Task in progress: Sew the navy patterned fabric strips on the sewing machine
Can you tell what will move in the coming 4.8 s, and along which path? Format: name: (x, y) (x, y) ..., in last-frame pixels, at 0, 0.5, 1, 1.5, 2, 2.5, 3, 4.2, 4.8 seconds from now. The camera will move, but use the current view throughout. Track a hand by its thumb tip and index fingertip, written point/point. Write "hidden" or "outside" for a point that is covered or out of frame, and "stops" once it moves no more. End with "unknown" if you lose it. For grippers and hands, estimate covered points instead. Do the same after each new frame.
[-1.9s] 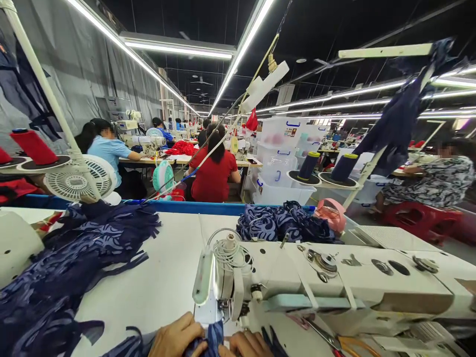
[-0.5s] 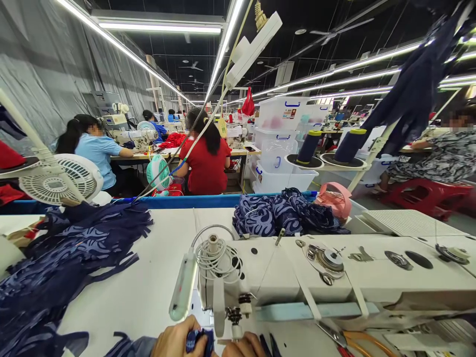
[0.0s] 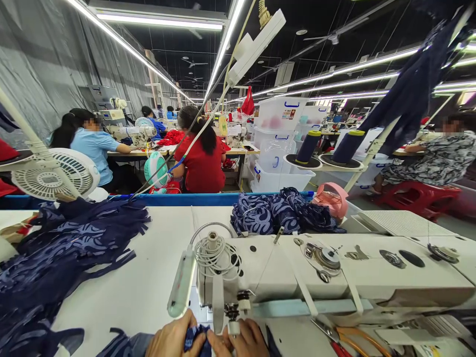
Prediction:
navy patterned fabric piece with straps: (180, 340) (166, 340) (157, 342) (158, 340) (156, 348) (152, 348) (149, 354) (151, 336) (152, 325)

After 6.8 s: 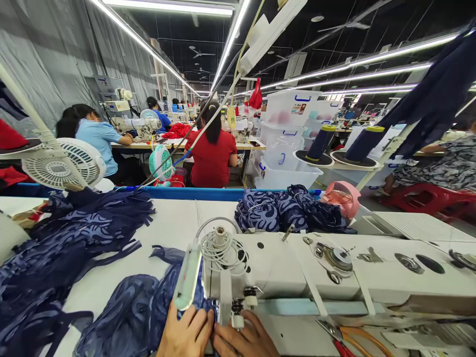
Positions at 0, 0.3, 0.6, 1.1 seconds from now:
left hand: (205, 328)/(213, 317) (201, 337)/(209, 323) (201, 335)/(210, 328) (204, 331)/(213, 319)
right hand: (223, 341)/(217, 339) (215, 347)/(212, 346) (217, 351)/(216, 356) unknown

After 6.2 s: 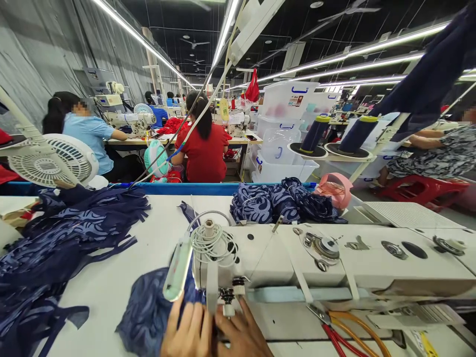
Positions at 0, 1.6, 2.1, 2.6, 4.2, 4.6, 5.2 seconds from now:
navy patterned fabric piece with straps: (162, 296) (161, 286) (161, 282) (166, 284) (152, 286) stops
left hand: (198, 314)/(206, 303) (193, 311)/(206, 304) (197, 305)/(209, 297) (128, 314)/(151, 291) (192, 298)/(194, 293) (199, 298)/(210, 290) (195, 305)/(206, 303)
right hand: (207, 339)/(205, 320) (211, 329)/(208, 329) unknown

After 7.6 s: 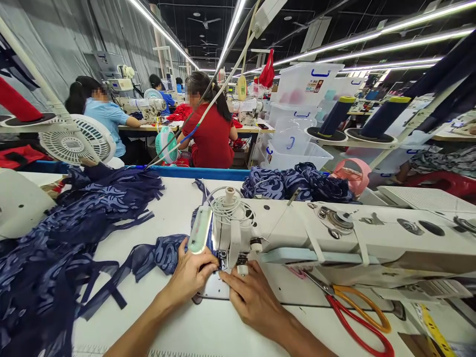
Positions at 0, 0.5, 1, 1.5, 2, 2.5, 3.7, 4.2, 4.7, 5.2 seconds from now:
navy patterned fabric piece with straps: (170, 253) (169, 253) (171, 251) (176, 251) (176, 246) (172, 248) (171, 248) (175, 246) stops
left hand: (212, 261)/(218, 268) (211, 261)/(217, 269) (208, 271)/(221, 270) (207, 281)/(219, 273) (211, 271)/(220, 269) (210, 258)/(213, 265) (211, 261)/(217, 269) (204, 273)/(221, 273) (206, 268)/(220, 268) (203, 263)/(217, 265)
right hand: (235, 284)/(217, 274) (237, 283)/(219, 274) (239, 279)/(220, 271) (234, 277)/(223, 267) (237, 278)/(227, 277) (234, 276)/(217, 263) (234, 280)/(219, 268) (236, 279)/(222, 263) (241, 280)/(229, 278) (247, 277)/(240, 261)

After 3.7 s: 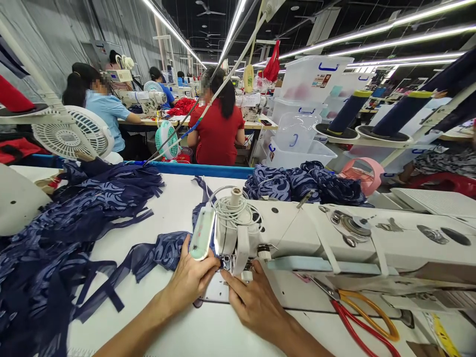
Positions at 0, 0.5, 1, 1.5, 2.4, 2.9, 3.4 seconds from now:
navy patterned fabric piece with straps: (170, 249) (175, 247) (174, 246) (173, 245) (162, 242) (178, 279) (184, 282)
left hand: (212, 263)/(218, 271) (204, 275)/(222, 276) (207, 270)/(221, 271) (204, 265)/(219, 267) (191, 251)/(200, 254) (181, 299)/(177, 300) (185, 313)/(187, 310)
right hand: (236, 284)/(220, 270) (238, 282)/(223, 265) (243, 283)/(231, 281) (249, 279)/(242, 263) (245, 272)/(236, 269) (211, 299)/(202, 293) (198, 312)/(203, 312)

